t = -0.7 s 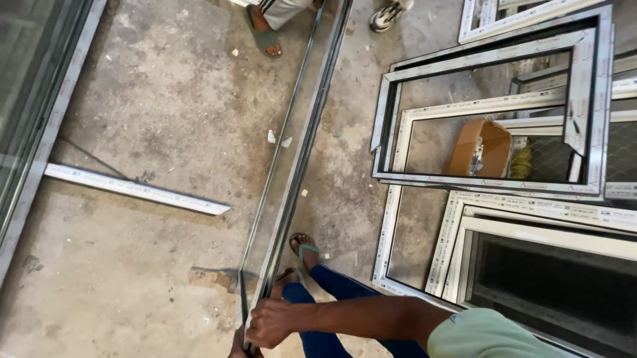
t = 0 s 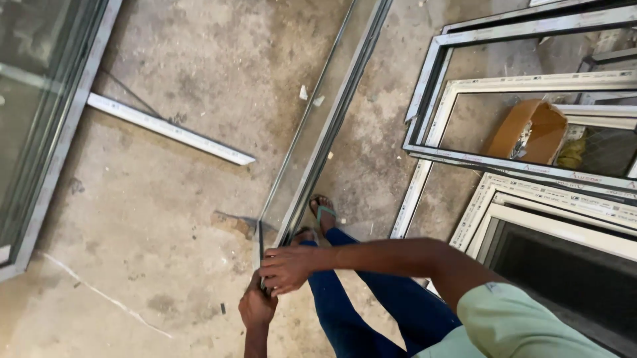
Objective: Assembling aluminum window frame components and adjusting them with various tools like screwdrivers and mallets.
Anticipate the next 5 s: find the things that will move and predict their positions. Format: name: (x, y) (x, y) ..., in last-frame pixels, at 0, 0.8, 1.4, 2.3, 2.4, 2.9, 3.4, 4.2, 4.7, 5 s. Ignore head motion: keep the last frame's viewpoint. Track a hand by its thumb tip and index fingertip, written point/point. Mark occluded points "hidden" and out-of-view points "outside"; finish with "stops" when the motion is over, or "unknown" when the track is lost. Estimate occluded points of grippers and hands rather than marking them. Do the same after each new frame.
aluminum window frame with glass pane: (320, 124) (318, 127) (303, 147) (271, 192) (272, 192) (273, 185) (271, 198) (273, 200) (260, 217) (256, 212)
blue-handled screwdriver: hidden hidden hidden (272, 273) (272, 272) (264, 273) (260, 279) (266, 279) (262, 280) (263, 274)
left hand: (271, 291)/(259, 270) (268, 288)/(257, 286) (265, 295)/(253, 295) (261, 299)/(248, 287) (260, 301)/(247, 287) (255, 297)/(244, 287) (259, 302)/(243, 294) (256, 303)/(243, 297) (256, 302)/(242, 301) (251, 303)/(237, 301)
right hand: (267, 290)/(271, 278) (262, 259)/(267, 255) (270, 297)/(258, 274) (262, 290)/(276, 279) (260, 286)/(277, 280) (252, 267)/(269, 275) (265, 273)/(260, 272) (277, 271)/(268, 270) (273, 279)/(259, 269) (278, 286)/(268, 263)

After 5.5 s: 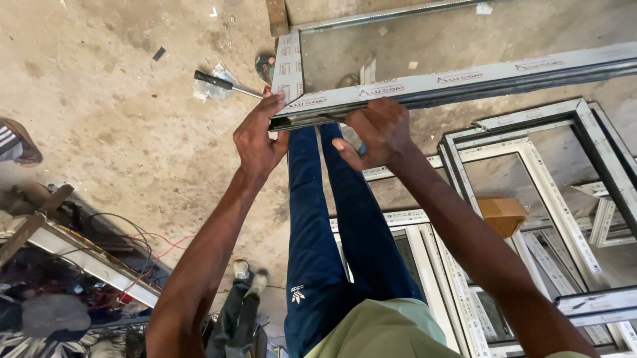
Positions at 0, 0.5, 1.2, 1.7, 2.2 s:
aluminum window frame with glass pane: (463, 52) (456, 43) (459, 18) (438, 1) (447, 4)
blue-handled screwdriver: (348, 128) (346, 120) (353, 141) (354, 129) (360, 124)
right hand: (333, 140)/(349, 122) (335, 135)/(359, 128) (345, 105)/(350, 128) (348, 93)/(352, 121) (349, 87)/(355, 116)

